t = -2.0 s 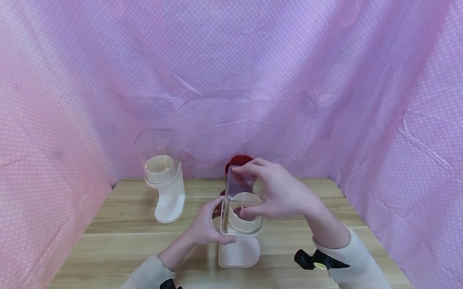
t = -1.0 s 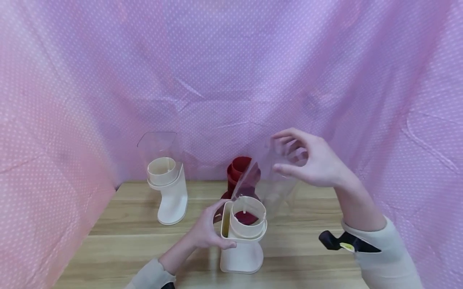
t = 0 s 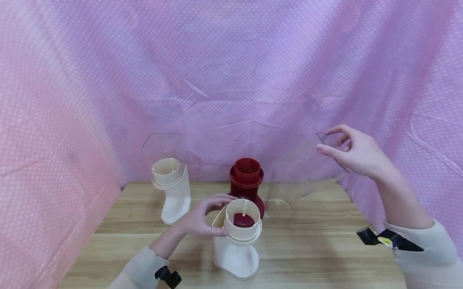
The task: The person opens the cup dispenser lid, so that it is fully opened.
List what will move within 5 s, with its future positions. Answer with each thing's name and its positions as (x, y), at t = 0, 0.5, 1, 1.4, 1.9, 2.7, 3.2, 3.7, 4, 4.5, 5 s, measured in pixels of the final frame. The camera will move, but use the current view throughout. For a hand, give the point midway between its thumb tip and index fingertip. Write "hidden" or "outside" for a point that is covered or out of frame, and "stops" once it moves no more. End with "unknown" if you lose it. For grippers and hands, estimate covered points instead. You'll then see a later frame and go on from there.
white cup dispenser base: (238, 240) (236, 237) (223, 231) (217, 224) (211, 220) (211, 220) (212, 222) (210, 222) (205, 206) (204, 189) (203, 185)
clear plastic dispenser lid: (310, 166) (328, 154) (328, 152) (329, 150) (332, 160) (314, 187) (308, 197) stops
left hand: (231, 220) (240, 218) (228, 211) (229, 208) (220, 204) (220, 201) (221, 203) (218, 198) (211, 183) (207, 168) (207, 164)
right hand: (322, 140) (343, 131) (348, 131) (347, 133) (341, 143) (320, 168) (311, 179) (317, 180) (317, 184) stops

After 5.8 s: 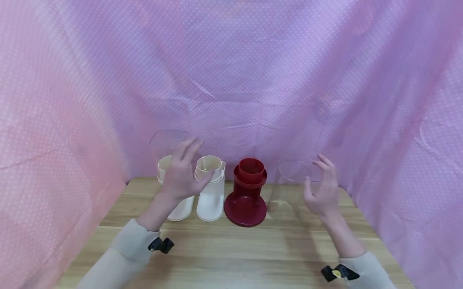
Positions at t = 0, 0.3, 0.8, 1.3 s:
white cup dispenser base: (178, 201) (178, 201) (178, 201) (189, 188)
left hand: (204, 156) (169, 146) (153, 150) (158, 153)
right hand: (310, 170) (249, 159) (186, 159) (176, 157)

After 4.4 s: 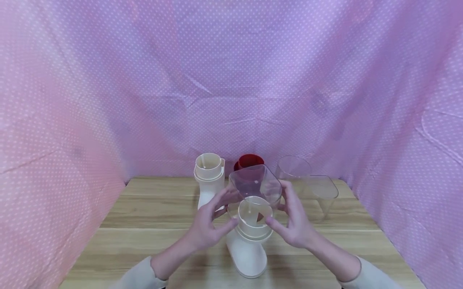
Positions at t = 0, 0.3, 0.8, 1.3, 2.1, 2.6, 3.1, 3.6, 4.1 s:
left hand: (235, 204) (234, 205) (237, 208) (237, 212) (240, 217) (240, 225) (244, 218) (243, 220) (243, 222)
right hand: (267, 203) (268, 204) (265, 208) (261, 209) (256, 209) (263, 209) (257, 206) (264, 209) (259, 208)

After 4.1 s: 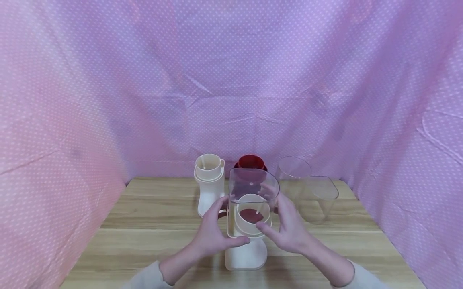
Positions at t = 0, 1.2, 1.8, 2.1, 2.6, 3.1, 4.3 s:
white cup dispenser base: (247, 234) (244, 233) (242, 234) (242, 233) (239, 234) (231, 238) (222, 239)
clear plastic dispenser lid: (252, 199) (245, 195) (245, 192) (245, 192) (268, 167) (297, 167) (312, 173)
left hand: (242, 219) (239, 221) (236, 222) (235, 222) (231, 222) (231, 218) (227, 220)
right hand: (257, 205) (227, 193) (229, 186) (231, 186) (271, 145) (309, 143) (325, 152)

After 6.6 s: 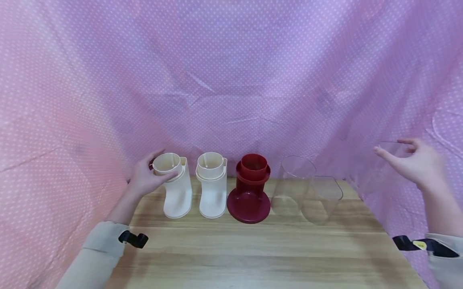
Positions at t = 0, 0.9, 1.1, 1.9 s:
clear plastic dispenser lid: (381, 167) (353, 193) (351, 197) (349, 199)
right hand: (396, 145) (358, 172) (353, 175) (354, 179)

